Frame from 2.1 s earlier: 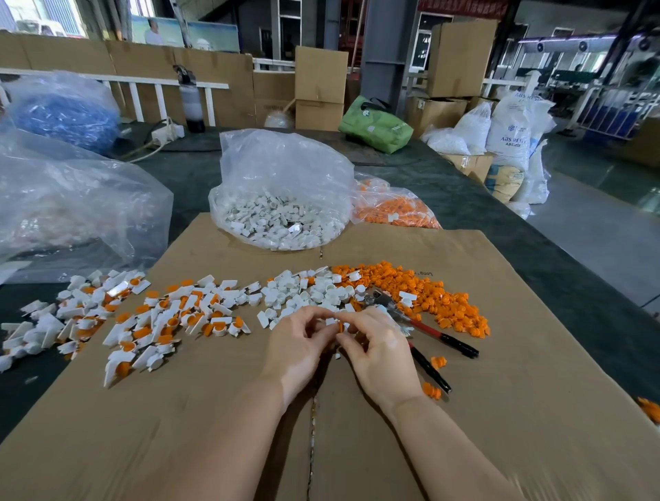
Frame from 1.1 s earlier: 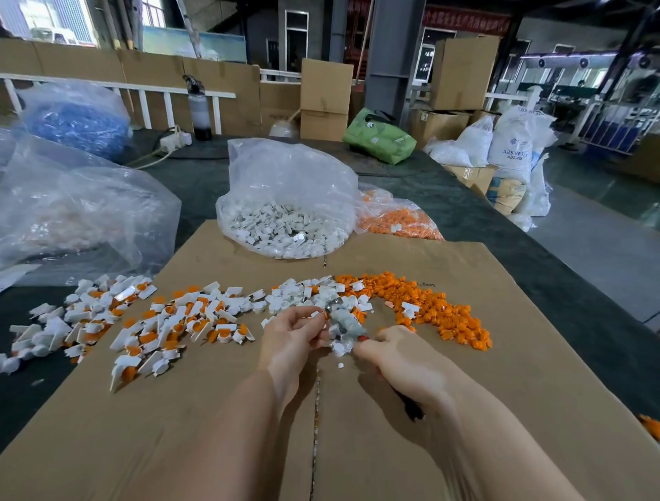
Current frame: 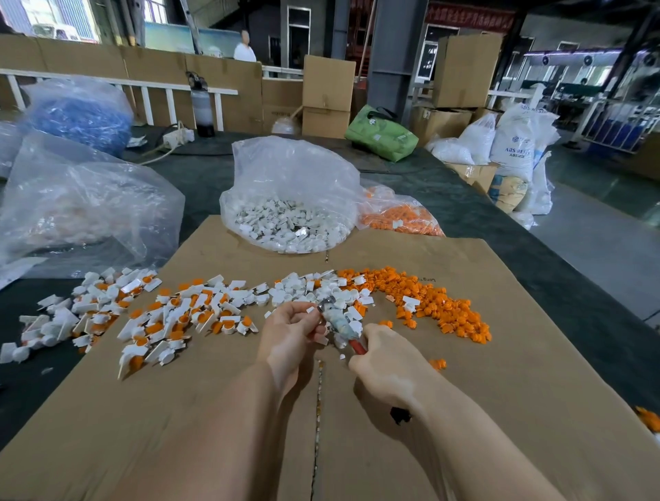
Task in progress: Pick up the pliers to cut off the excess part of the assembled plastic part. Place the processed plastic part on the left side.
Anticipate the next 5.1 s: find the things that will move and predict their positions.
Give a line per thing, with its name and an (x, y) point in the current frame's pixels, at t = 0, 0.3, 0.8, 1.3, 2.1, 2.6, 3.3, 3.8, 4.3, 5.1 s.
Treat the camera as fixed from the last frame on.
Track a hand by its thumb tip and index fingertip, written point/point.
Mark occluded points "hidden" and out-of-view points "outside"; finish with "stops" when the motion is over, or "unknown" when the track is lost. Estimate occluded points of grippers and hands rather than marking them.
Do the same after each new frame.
pliers with red and black handles: (356, 345) (357, 346) (355, 344) (357, 339) (354, 344) (355, 339) (355, 345) (360, 344) (386, 325) (400, 320)
assembled white and orange plastic part: (315, 312) (315, 313) (315, 310) (313, 310) (313, 311) (313, 309) (314, 311) (314, 310) (324, 316) (337, 329)
left hand: (318, 313)/(319, 307) (317, 315)/(318, 308) (317, 313)/(318, 306) (317, 310)/(316, 304) (314, 313)/(314, 306) (318, 311)/(316, 305) (315, 313)/(314, 307) (314, 309)/(314, 305) (317, 311)/(327, 299) (343, 335)/(344, 312)
right hand: (352, 352)/(364, 354) (356, 352)/(363, 352) (338, 360)/(356, 356) (339, 352)/(358, 351) (349, 348)/(358, 346) (338, 349)/(359, 356) (340, 352)/(355, 351) (333, 350)/(360, 346) (363, 325)/(401, 310) (351, 331)/(345, 324)

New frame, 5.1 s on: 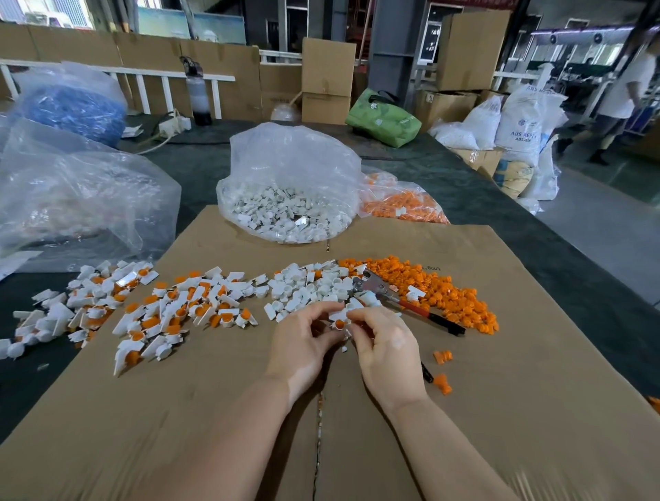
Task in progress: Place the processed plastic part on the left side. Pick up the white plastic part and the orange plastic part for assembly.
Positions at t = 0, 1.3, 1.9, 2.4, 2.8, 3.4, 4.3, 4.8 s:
white plastic part: hidden hidden hidden (331, 321) (328, 322) (342, 330) (332, 324) (328, 321)
orange plastic part: hidden hidden hidden hidden hidden (345, 318) (340, 327) (335, 327)
left hand: (345, 327)/(346, 303) (256, 307)/(260, 296) (327, 321)/(341, 301) (325, 322)/(335, 300) (321, 316)/(332, 315) (335, 315)/(336, 319) (334, 328)/(335, 329) (324, 320)/(332, 316)
right hand: (353, 323)/(347, 316) (368, 330)/(358, 325) (412, 331)/(401, 318) (451, 354)/(440, 339) (367, 315)/(360, 316) (352, 321)/(348, 321) (340, 328)/(348, 336) (334, 334)/(331, 313)

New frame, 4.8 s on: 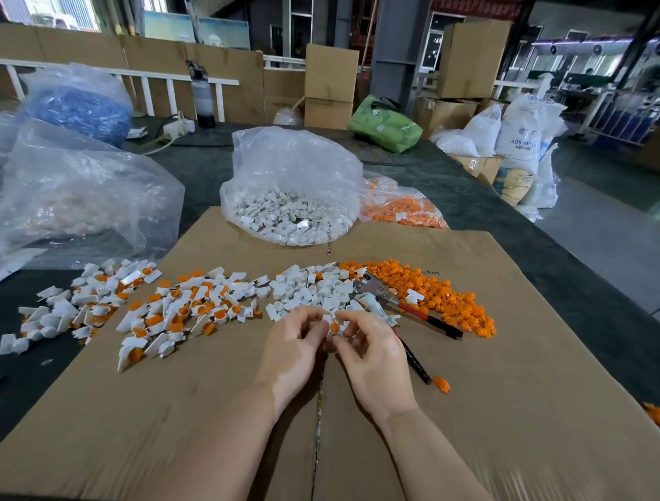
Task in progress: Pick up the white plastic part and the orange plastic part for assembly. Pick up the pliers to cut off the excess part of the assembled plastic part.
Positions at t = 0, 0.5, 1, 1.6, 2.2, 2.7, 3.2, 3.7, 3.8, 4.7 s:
pliers with red and black handles: (400, 316) (400, 316) (388, 308) (370, 305) (352, 332) (354, 333) (356, 338) (357, 342) (358, 343) (399, 316)
white plastic part: (329, 321) (330, 323) (329, 317) (312, 304) (309, 299) (312, 300) (313, 303) (311, 302) (312, 303) (333, 324)
orange plastic part: (335, 327) (337, 328) (335, 320) (319, 304) (313, 298) hidden hidden hidden hidden (335, 330)
left hand: (324, 320)/(333, 317) (326, 321)/(333, 318) (332, 317)/(331, 317) (317, 302)/(314, 304) (311, 299)/(313, 303) (312, 302)/(315, 306) (312, 304)/(317, 308) (311, 304)/(315, 310) (311, 305)/(315, 310) (329, 313)/(339, 309)
right hand: (334, 334)/(332, 314) (336, 330)/(331, 316) (380, 310)/(393, 288) (364, 309)/(380, 308) (347, 331)/(363, 344) (343, 341)/(358, 347) (353, 347)/(358, 349) (343, 346)/(359, 348) (338, 345)/(357, 347) (346, 336)/(340, 319)

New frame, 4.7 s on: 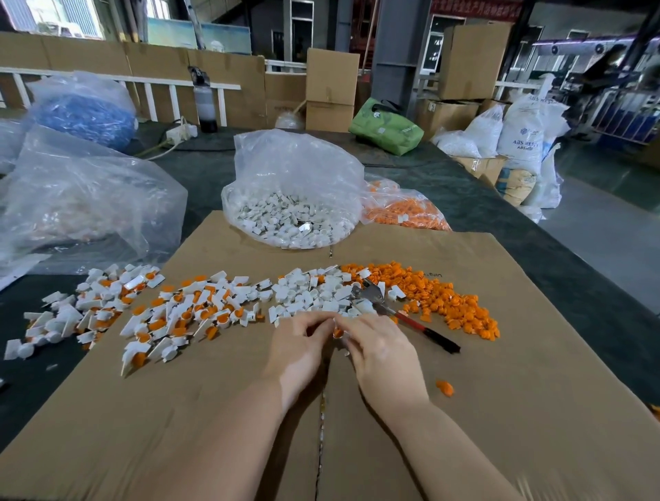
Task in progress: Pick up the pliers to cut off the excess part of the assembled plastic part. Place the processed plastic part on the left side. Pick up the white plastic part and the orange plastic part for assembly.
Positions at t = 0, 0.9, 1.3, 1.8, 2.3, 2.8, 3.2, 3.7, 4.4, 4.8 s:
white plastic part: (335, 327) (339, 335) (340, 336) (338, 335) (279, 315) hidden hidden hidden hidden hidden
orange plastic part: (337, 334) (338, 344) (337, 343) (337, 343) (277, 309) hidden hidden hidden hidden hidden
white plastic part: hidden hidden hidden hidden hidden hidden hidden (341, 337) (329, 331) (327, 330)
left hand: (331, 317)/(341, 313) (346, 347)/(349, 322) (342, 346)/(347, 322) (348, 345)/(348, 320) (291, 317)/(275, 292) (287, 315)/(269, 289) (352, 332)/(357, 314) (345, 330)/(346, 311) (333, 326)/(334, 321) (327, 326)/(333, 321)
right hand: (348, 340)/(342, 322) (347, 347)/(345, 348) (346, 351)/(349, 351) (349, 343)/(343, 344) (359, 343)/(352, 338) (414, 327)/(397, 305) (398, 334)/(391, 315) (401, 329)/(392, 317) (412, 331)/(397, 310) (405, 325)/(406, 320)

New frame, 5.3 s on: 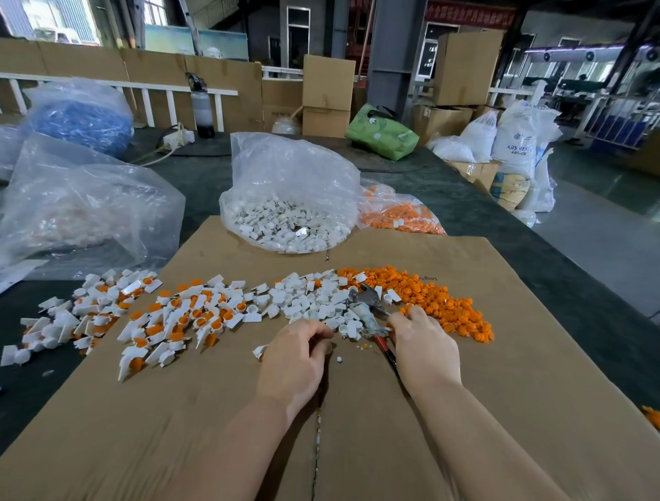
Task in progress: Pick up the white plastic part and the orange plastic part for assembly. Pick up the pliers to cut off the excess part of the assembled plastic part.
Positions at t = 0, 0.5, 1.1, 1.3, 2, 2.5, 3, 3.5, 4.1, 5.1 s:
pliers with red and black handles: (383, 326) (383, 326) (383, 326) (383, 326) (383, 326) (383, 326) (383, 326) (386, 321) (369, 329) (362, 338)
white plastic part: (328, 337) (334, 336) (339, 332) (340, 334) (333, 332) (334, 333) (334, 330) (326, 320) (312, 298) (313, 298)
orange plastic part: hidden hidden (347, 334) (347, 336) (340, 335) (340, 336) (340, 334) (334, 323) (320, 299) hidden
left hand: (326, 332)/(334, 326) (337, 333)/(339, 321) (338, 328)/(342, 326) (337, 332)/(342, 326) (327, 329)/(336, 323) (329, 329)/(338, 322) (338, 331)/(337, 322) (333, 320)/(329, 310) (316, 300)/(314, 296) (311, 302)/(305, 302)
right hand: (408, 335)/(392, 314) (371, 327)/(370, 326) (349, 336)/(347, 331) (354, 335)/(351, 332) (336, 346)/(346, 330) (342, 341)/(338, 327) (345, 341)/(349, 322) (384, 330)/(402, 313) (372, 340)/(374, 355) (352, 322)/(363, 352)

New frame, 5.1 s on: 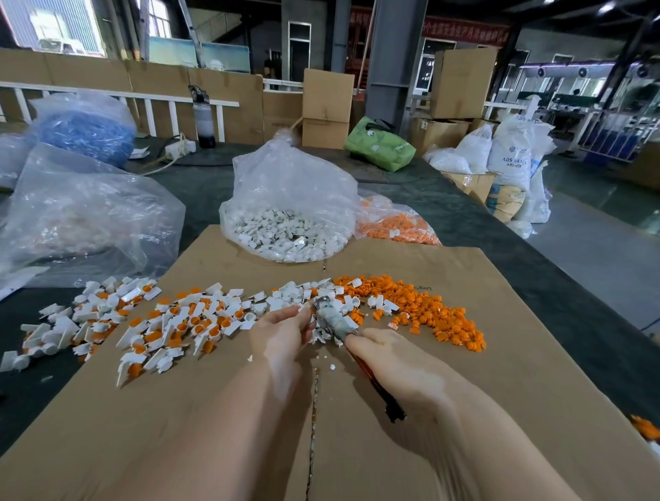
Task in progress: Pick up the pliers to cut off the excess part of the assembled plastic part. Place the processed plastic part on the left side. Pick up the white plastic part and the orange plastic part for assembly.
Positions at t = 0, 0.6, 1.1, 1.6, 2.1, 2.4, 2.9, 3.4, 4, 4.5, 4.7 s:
pliers with red and black handles: (354, 345) (350, 343) (390, 337) (400, 344) stops
white plastic part: (309, 307) (305, 314) (319, 337) (326, 341) (326, 344) (325, 348) hidden hidden hidden hidden hidden
orange plastic part: hidden hidden (322, 342) (325, 353) (329, 352) (330, 354) (282, 333) (240, 314) hidden hidden hidden
assembled white and orange plastic part: (250, 358) (250, 358) (250, 358) (250, 358) (250, 358) (250, 358) (250, 358) (195, 359) stops
left hand: (307, 311)/(302, 311) (306, 316)/(300, 314) (315, 326)/(320, 318) (319, 338)/(328, 326) (334, 357)/(333, 336) (335, 357)/(336, 339) (314, 347)/(321, 338) (252, 331)/(259, 324) (313, 342)/(317, 310) (313, 341)/(325, 325) (317, 340)/(324, 331)
right hand: (346, 330)/(356, 359) (337, 337)/(344, 351) (378, 337)/(401, 315) (337, 355)/(333, 354) (345, 355)/(337, 348) (336, 359)/(331, 351) (345, 353)/(341, 352) (350, 355)/(343, 355) (394, 341)/(385, 327) (459, 332)/(446, 328) (446, 322)/(437, 321)

